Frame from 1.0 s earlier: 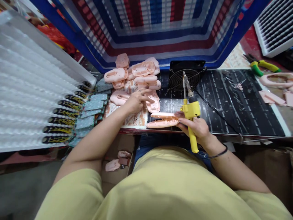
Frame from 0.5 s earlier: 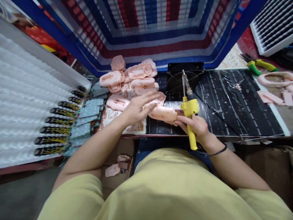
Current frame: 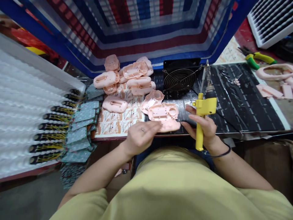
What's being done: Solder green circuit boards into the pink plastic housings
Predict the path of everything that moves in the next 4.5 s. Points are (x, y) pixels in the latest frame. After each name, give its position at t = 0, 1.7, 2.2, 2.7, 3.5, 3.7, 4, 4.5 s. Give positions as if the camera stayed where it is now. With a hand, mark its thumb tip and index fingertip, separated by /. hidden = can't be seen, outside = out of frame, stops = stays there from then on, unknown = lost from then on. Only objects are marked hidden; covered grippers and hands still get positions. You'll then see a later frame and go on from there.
yellow soldering gun: (202, 111) (199, 116) (198, 113) (196, 111) (193, 119) (193, 120) stops
pink plastic housing: (168, 126) (164, 135) (164, 135) (164, 135) (164, 135) (164, 135) (164, 135) (171, 126)
green circuit board with wires: hidden hidden hidden (109, 106) (173, 132) (175, 132) (173, 134) (148, 139)
left hand: (154, 129)/(163, 125) (137, 114)/(141, 107) (67, 111)/(71, 114) (89, 98)/(87, 103) (157, 132)/(168, 128) (161, 135)/(169, 134) (168, 133)/(166, 133) (166, 124)/(162, 124)

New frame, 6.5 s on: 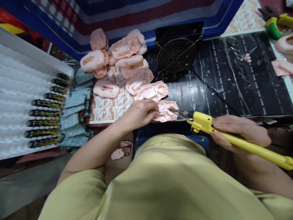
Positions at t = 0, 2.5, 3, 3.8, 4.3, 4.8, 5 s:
yellow soldering gun: (215, 129) hidden hidden (181, 99) (185, 103) (205, 101) (194, 90)
green circuit board with wires: hidden hidden hidden (158, 108) (157, 113) (117, 121) (129, 111)
left hand: (157, 112)/(157, 114) (92, 85)/(97, 85) (71, 87)/(72, 87) (142, 103)/(143, 106) (143, 99)/(152, 99) (141, 88)/(141, 91) (148, 90)/(149, 90)

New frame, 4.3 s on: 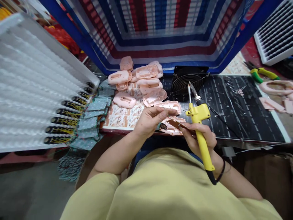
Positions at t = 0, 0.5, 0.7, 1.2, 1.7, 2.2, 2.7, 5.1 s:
yellow soldering gun: (199, 120) (215, 120) (205, 111) (223, 118) (210, 121) (211, 119) (212, 123) (220, 127)
pink plastic housing: (173, 128) (173, 128) (173, 128) (173, 128) (173, 128) (173, 128) (173, 128) (107, 155)
pink plastic housing: (168, 108) (168, 108) (168, 108) (168, 108) (168, 108) (168, 108) (168, 108) (117, 138)
green circuit board with wires: (152, 126) (152, 126) (152, 126) (152, 126) (152, 126) (152, 126) (152, 126) (89, 152)
green circuit board with wires: (176, 124) (144, 126) (146, 120) hidden hidden hidden hidden (92, 151)
left hand: (171, 112)/(174, 113) (169, 104)/(165, 106) (165, 105)/(165, 105) (166, 108)/(167, 109) (167, 108)/(167, 110) (167, 108)/(167, 110) (167, 107)/(168, 109) (88, 158)/(97, 153)
right hand: (181, 130)/(187, 128) (191, 129)/(197, 129) (190, 122)/(191, 120) (213, 126)/(225, 104) (202, 123)/(207, 118) (204, 123)/(210, 119) (205, 124)/(212, 117) (213, 127)/(223, 119)

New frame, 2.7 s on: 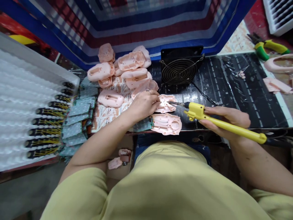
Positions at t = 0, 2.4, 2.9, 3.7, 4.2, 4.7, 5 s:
yellow soldering gun: (207, 117) (216, 121) (220, 124) (184, 105) (174, 109) (188, 109) (183, 116)
pink plastic housing: (166, 124) (101, 160) (110, 168) stops
pink plastic housing: (164, 104) (113, 138) (123, 162) stops
pink plastic housing: (146, 88) (146, 88) (146, 88) (161, 97) (161, 98) (171, 114) (167, 118)
pink plastic housing: (135, 75) (135, 75) (135, 75) (132, 73) (128, 126) (139, 114) (152, 103)
green circuit board with wires: (142, 125) (85, 157) (114, 160) stops
left hand: (157, 103)/(159, 104) (75, 170)/(87, 162) (124, 126)/(129, 123) (131, 85)/(138, 76) (130, 99)/(139, 95) (143, 123)/(144, 109) (152, 111)/(158, 103)
right hand: (199, 119)/(206, 111) (208, 121)/(219, 112) (216, 141)/(228, 112) (173, 116)/(173, 113) (173, 112)/(166, 113) (176, 123)/(176, 118) (174, 126)/(173, 121)

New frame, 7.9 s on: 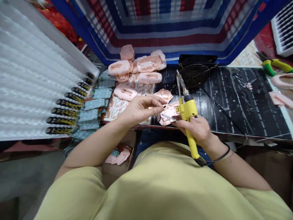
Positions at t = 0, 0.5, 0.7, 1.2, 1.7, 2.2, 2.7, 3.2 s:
yellow soldering gun: (189, 116) (191, 114) (196, 115) (225, 133) (214, 129) (220, 125) (193, 116) (219, 131)
green circuit board with wires: (177, 117) (143, 128) hidden hidden hidden hidden hidden hidden
left hand: (167, 111)/(161, 112) (165, 114)/(166, 114) stops
right hand: (176, 126)/(175, 124) (181, 123)/(182, 116) (184, 124)/(186, 120) (216, 135)/(227, 121) (204, 133)/(212, 131) (210, 129)/(221, 118) (184, 126)/(183, 119) (211, 134)/(220, 121)

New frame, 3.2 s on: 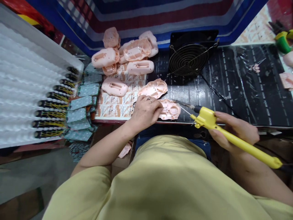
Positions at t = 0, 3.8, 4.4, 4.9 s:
yellow soldering gun: (215, 125) hidden hidden (223, 113)
green circuit board with wires: hidden (40, 121) (39, 124) (99, 109)
left hand: (161, 107)/(159, 109) outside/(2, 98) outside/(5, 105) (99, 56)/(99, 73)

